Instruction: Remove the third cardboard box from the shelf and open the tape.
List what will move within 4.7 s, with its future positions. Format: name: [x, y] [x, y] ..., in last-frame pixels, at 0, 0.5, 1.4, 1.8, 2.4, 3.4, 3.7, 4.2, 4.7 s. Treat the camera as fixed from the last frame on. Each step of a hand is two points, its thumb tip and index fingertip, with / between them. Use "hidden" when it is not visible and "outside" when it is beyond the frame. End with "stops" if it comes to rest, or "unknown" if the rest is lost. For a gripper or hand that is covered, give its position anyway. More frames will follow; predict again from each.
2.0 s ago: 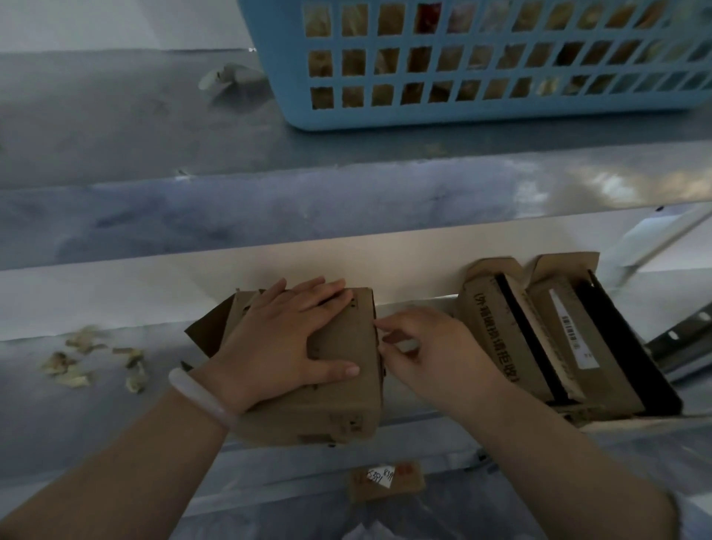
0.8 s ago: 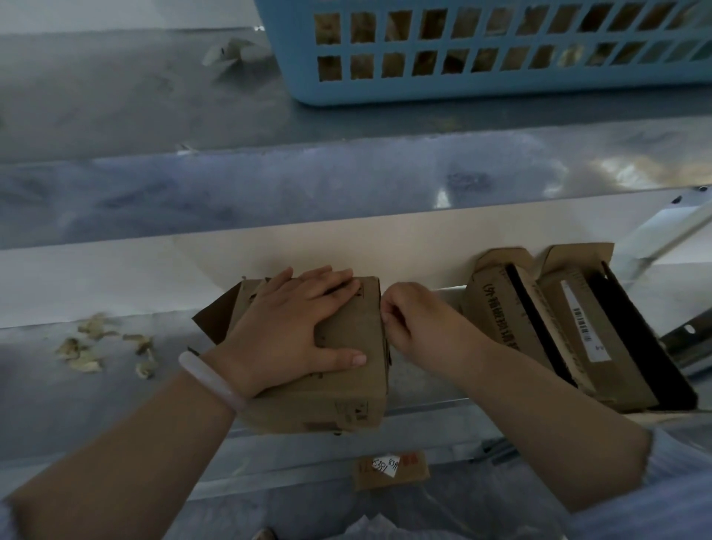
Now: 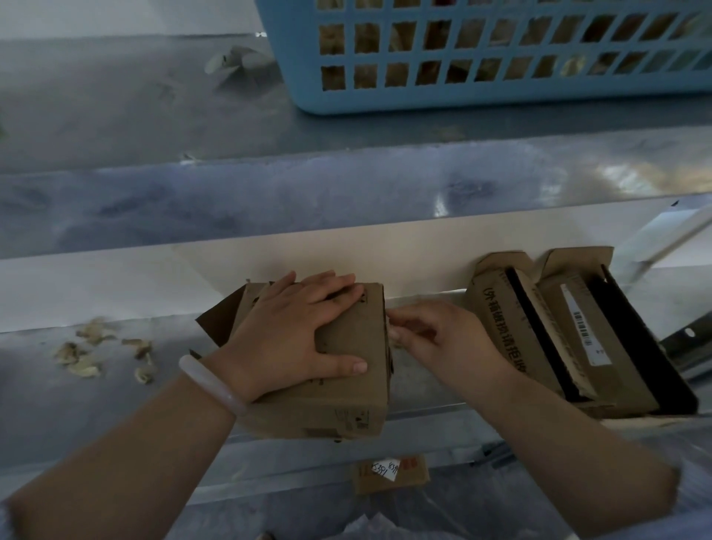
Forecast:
right hand: [391, 327]/[383, 311] [389, 324]/[388, 322] [389, 329]/[382, 319] [387, 321]/[388, 325] [397, 328]/[383, 311] [396, 327]/[395, 331] [397, 328]/[395, 331] [393, 326]/[391, 323] [400, 346]/[400, 343]

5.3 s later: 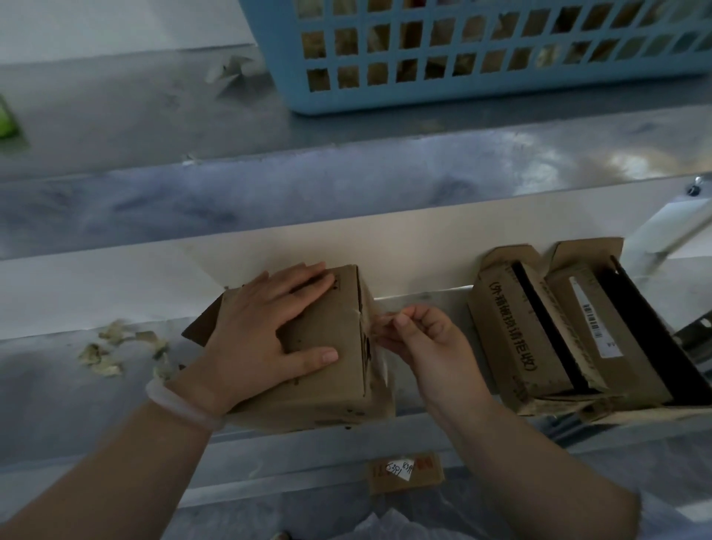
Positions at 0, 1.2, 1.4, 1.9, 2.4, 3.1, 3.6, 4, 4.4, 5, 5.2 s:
small brown cardboard box with torn label: [306, 349] [262, 340] [260, 341] [263, 344] [252, 348] [258, 350] stops
strip of clear packing tape: [378, 325] [295, 318] [303, 320] [301, 320] [287, 327] [332, 320] [329, 309] [333, 323] [327, 315] [329, 328] [331, 322]
left hand: [337, 345]/[333, 269] [212, 316]/[199, 269] [200, 321]/[191, 272] [211, 323]/[187, 270] [237, 329]/[207, 270] [233, 328]/[211, 281] [234, 325]/[215, 281] [234, 328]/[215, 282] [233, 326]/[213, 282] [236, 328]/[214, 282] [239, 327]/[216, 286]
right hand: [396, 317]/[393, 317] [322, 295]/[335, 297] [345, 298]/[344, 297] [304, 324]/[290, 287] [303, 330]/[304, 332] [351, 307]/[349, 305] [326, 316]/[324, 311] [338, 323]/[342, 324] [331, 310]/[323, 314] [330, 318]/[337, 330] [334, 310]/[338, 309]

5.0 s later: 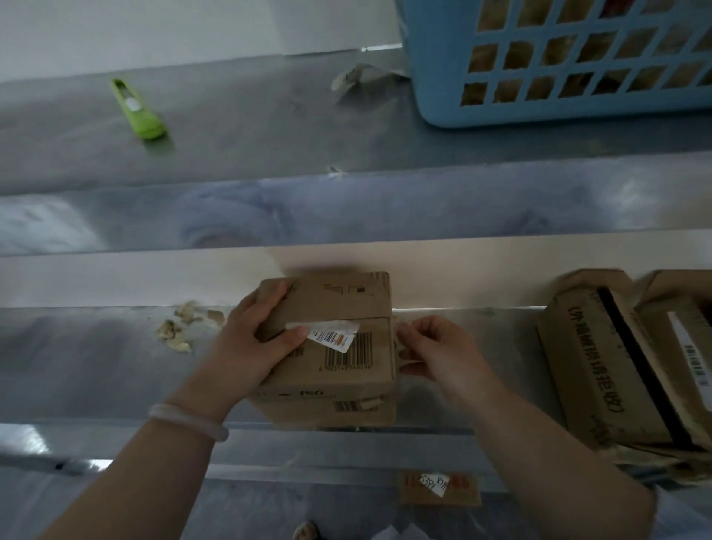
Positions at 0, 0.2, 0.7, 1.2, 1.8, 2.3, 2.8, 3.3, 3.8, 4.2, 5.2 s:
small brown cardboard box with torn label: [326, 350] [327, 350] [329, 350] [328, 349] [327, 353] [322, 354] [323, 353] [322, 352] [301, 331] [323, 346] [377, 352]
strip of clear packing tape: [398, 337] [400, 331] [397, 326] [418, 351] [423, 360] [427, 369] [427, 369] [427, 369] hidden hidden hidden
left hand: [304, 325]/[287, 277] [308, 325]/[287, 281] [305, 327]/[290, 282] [306, 327]/[291, 284] [288, 318]/[287, 323] [278, 345]/[254, 304] [275, 339]/[256, 303] [279, 339]/[250, 295] [264, 328]/[260, 285] [365, 339]/[357, 293] [443, 371]/[423, 309]
right hand: [395, 326]/[402, 338] [400, 318]/[403, 317] [393, 328]/[385, 318] [413, 350]/[425, 345] [371, 321]/[362, 288] [361, 317]/[356, 273] [365, 316]/[367, 284] [362, 306]/[363, 277] [346, 334]/[375, 273] [366, 327]/[371, 280] [447, 324]/[454, 342]

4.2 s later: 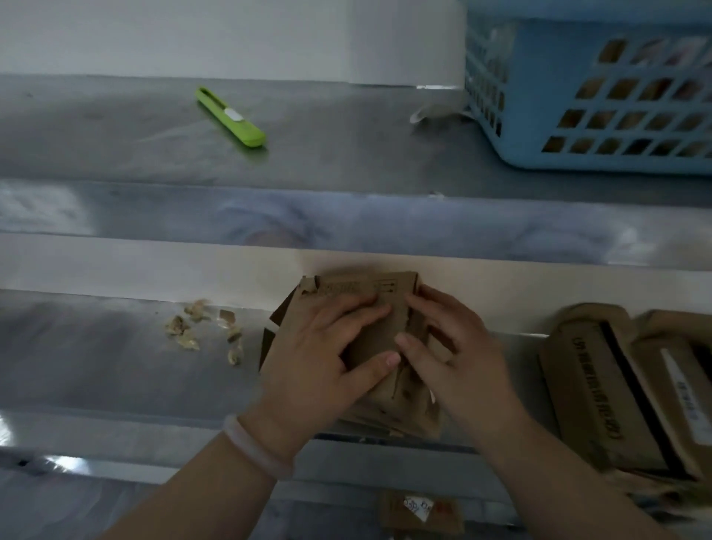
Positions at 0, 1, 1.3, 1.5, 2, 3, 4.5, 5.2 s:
small brown cardboard box with torn label: [354, 351] [399, 362] [401, 363] [396, 360] [397, 362] [396, 360] [388, 357] [406, 335]
strip of clear packing tape: hidden hidden hidden hidden hidden [462, 344] [463, 343] [421, 311]
left hand: [395, 347]/[385, 304] [464, 383]/[442, 325] [467, 384]/[441, 322] [465, 373]/[436, 317] [468, 381]/[431, 308] [465, 379]/[426, 302] [478, 391]/[443, 314] [418, 366]/[416, 294]
right hand: [400, 336]/[403, 292] [462, 341]/[470, 358] [468, 342]/[472, 354] [464, 352]/[468, 362] [460, 336]/[461, 337] [451, 341]/[453, 340] [466, 334]/[465, 336] [416, 306]/[426, 288]

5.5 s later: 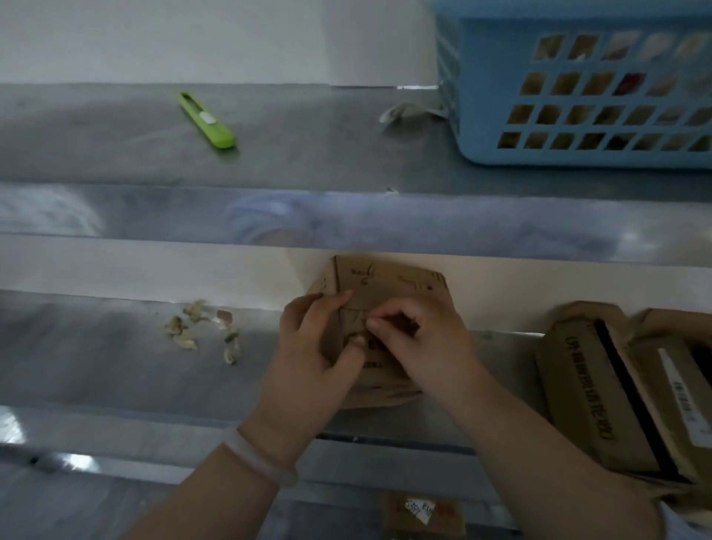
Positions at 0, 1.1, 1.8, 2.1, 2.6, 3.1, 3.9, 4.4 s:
small brown cardboard box with torn label: [376, 332] [332, 335] [328, 338] [331, 340] [341, 342] [343, 343] [351, 349] [350, 348]
strip of clear packing tape: [358, 322] [307, 323] [329, 311] [348, 293] [388, 310] [447, 340] [432, 366] [432, 366]
left hand: [356, 341]/[352, 296] [279, 343]/[284, 310] [286, 321]/[288, 310] [288, 323]/[289, 309] [293, 325]/[289, 304] [294, 327]/[291, 311] [322, 333]/[304, 296] [332, 324]/[316, 293]
right hand: [366, 319]/[364, 319] [313, 325]/[319, 337] [338, 302]/[337, 312] [364, 277]/[356, 282] [396, 307]/[389, 297] [453, 340]/[443, 335] [383, 322]/[404, 269] [370, 319]/[398, 274]

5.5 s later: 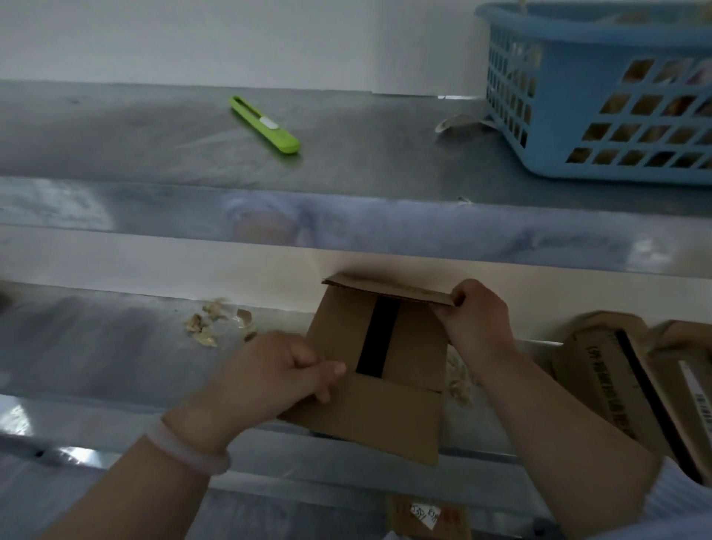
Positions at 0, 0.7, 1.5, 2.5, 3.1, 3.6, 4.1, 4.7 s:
small brown cardboard box with torn label: [376, 362] [380, 342] [362, 395] [363, 366] [366, 364] [368, 358] [380, 362] [389, 349]
left hand: [347, 362]/[333, 388] [354, 311]/[357, 278] [267, 404]/[285, 359] [312, 378]/[293, 311] [283, 336]/[296, 341] [340, 359]/[329, 272] [357, 306]/[358, 261] [253, 302]/[293, 287]
right hand: [436, 299]/[451, 307] [384, 332]/[423, 285] [497, 304]/[446, 326] [421, 395]/[430, 327] [446, 301]/[432, 323] [380, 360]/[397, 258] [381, 340]/[377, 255] [555, 294]/[511, 277]

